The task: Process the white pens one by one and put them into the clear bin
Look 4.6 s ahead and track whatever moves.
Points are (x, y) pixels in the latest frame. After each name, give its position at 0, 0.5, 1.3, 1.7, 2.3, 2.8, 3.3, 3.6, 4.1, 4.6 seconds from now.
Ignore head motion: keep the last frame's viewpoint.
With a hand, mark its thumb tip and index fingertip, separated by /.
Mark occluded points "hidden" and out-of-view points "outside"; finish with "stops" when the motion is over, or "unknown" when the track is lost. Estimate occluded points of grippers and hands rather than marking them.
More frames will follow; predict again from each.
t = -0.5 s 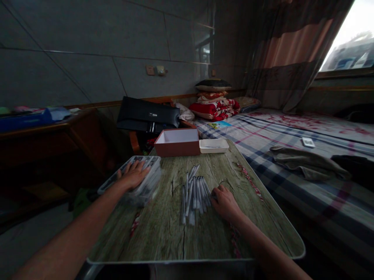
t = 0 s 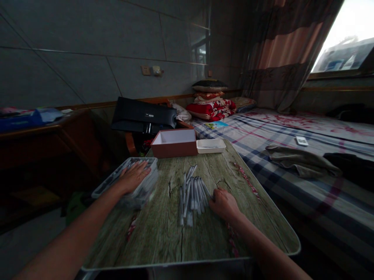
white pen: (207, 191) (212, 180) (195, 185) (193, 186) (191, 187) (191, 186) (191, 189) (192, 190) (190, 188) (193, 200)
left hand: (148, 170)/(149, 164) (153, 171)/(153, 161) (198, 185)/(201, 191) (196, 186)/(200, 190) (195, 189)/(196, 190) (194, 189)/(197, 190) (195, 190)/(197, 192) (196, 189)/(196, 192) (195, 190)/(197, 192) (194, 188)/(194, 184)
right hand: (214, 200)/(215, 201) (214, 190)/(214, 192) (199, 194)/(204, 202) (197, 195)/(199, 204) (196, 195)/(191, 199) (198, 196)/(197, 205) (196, 199)/(202, 206) (197, 196)/(198, 208) (196, 196)/(190, 202) (207, 183)/(207, 192)

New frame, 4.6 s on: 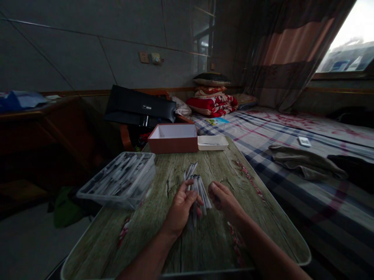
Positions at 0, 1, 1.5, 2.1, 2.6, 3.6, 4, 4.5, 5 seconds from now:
white pen: (195, 203) (187, 190) (187, 190) (187, 190) (183, 188) (190, 196) (189, 206) (193, 207) (177, 203)
left hand: (196, 190)/(196, 184) (192, 188)/(195, 188) (192, 188)/(194, 189) (192, 188)/(194, 189) (187, 186)/(189, 188) (194, 194)/(195, 190) (192, 194)/(194, 190) (195, 195)/(198, 193) (178, 187)/(180, 187)
right hand: (210, 184)/(210, 194) (205, 191)/(205, 191) (206, 189)/(204, 193) (204, 192)/(205, 195) (205, 196)/(208, 198) (202, 212)/(203, 213) (210, 194)/(207, 195) (200, 200)/(193, 197) (212, 194)/(207, 189)

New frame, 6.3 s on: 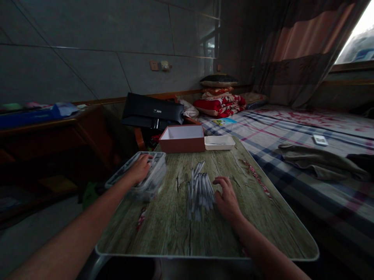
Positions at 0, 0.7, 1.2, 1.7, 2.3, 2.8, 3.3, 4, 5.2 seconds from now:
white pen: hidden hidden (185, 193) (201, 184) (204, 179) (203, 178) (204, 177) (206, 180) (197, 201)
left hand: (149, 162)/(153, 158) (184, 189)/(184, 191) (183, 198)/(182, 198) (202, 183)/(199, 178) (206, 176)/(210, 186) (205, 177)/(208, 182) (207, 175)/(210, 180) (207, 177)/(208, 178) (204, 191)/(208, 187)
right hand: (219, 194)/(213, 185) (219, 194)/(213, 185) (218, 192)/(213, 184) (205, 194)/(201, 194) (209, 187)/(211, 193) (208, 186)/(211, 192) (211, 188)/(213, 198) (208, 189)/(205, 194) (212, 181)/(217, 192)

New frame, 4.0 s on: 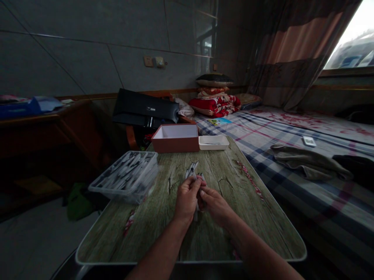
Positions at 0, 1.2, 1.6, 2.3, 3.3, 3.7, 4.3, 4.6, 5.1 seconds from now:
white pen: (198, 181) (189, 204) (188, 184) (186, 183) (187, 184) (187, 185) (185, 186) (176, 189) (189, 187)
left hand: (200, 179)/(201, 180) (196, 193)/(200, 188) (193, 186)/(195, 184) (190, 184)/(191, 184) (189, 184)/(191, 183) (190, 185)/(191, 184) (184, 183)/(183, 181) (172, 182)/(172, 178) (191, 188)/(192, 184)
right hand: (201, 191)/(198, 196) (205, 183)/(210, 194) (205, 183)/(209, 194) (202, 186)/(204, 197) (204, 185)/(202, 190) (205, 184)/(202, 191) (200, 194)/(200, 196) (198, 209)/(203, 210) (195, 201)/(197, 204)

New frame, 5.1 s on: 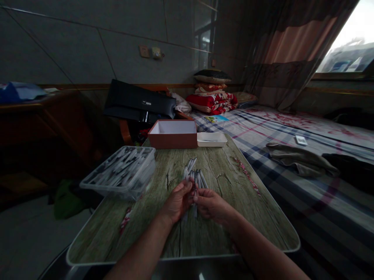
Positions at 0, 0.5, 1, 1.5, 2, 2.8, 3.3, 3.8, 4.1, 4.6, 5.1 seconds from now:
white pen: (189, 184) (185, 192) (198, 204) (182, 195) (122, 149) (131, 160) hidden hidden hidden hidden hidden
white pen: hidden hidden hidden hidden hidden hidden hidden hidden (183, 196) (183, 196) (184, 181)
left hand: (191, 185)/(192, 180) (191, 188)/(191, 183) (200, 191)/(202, 188) (192, 191)/(191, 186) (130, 159)/(132, 155) (132, 164)/(131, 155) (139, 166)/(142, 157) (135, 160)/(139, 151) (160, 170)/(164, 166) (181, 187)/(181, 181) (181, 189)/(182, 184)
right hand: (195, 197)/(197, 200) (217, 173)/(214, 179) (214, 180)/(198, 186) (219, 175)/(213, 180) (210, 182)/(209, 182) stops

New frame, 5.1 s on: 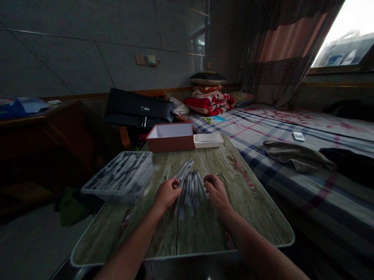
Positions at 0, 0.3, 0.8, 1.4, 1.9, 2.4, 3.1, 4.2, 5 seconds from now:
white pen: (180, 182) (198, 180) (191, 182) (186, 186) (186, 182) (189, 183) (186, 184) (190, 187) (179, 195)
left hand: (178, 190)/(180, 185) (195, 193)/(196, 187) (192, 183)/(199, 184) (190, 188)/(195, 187) (191, 185)/(193, 184) (192, 184)/(194, 185) (190, 185)/(192, 185) (193, 186)/(196, 189) (184, 184)/(186, 178)
right hand: (206, 183)/(205, 182) (196, 188)/(192, 187) (196, 189)/(195, 197) (194, 194)/(189, 193) (193, 192)/(185, 186) (195, 194)/(192, 201) (191, 191)/(188, 194) (198, 194)/(197, 203) (197, 185)/(200, 194)

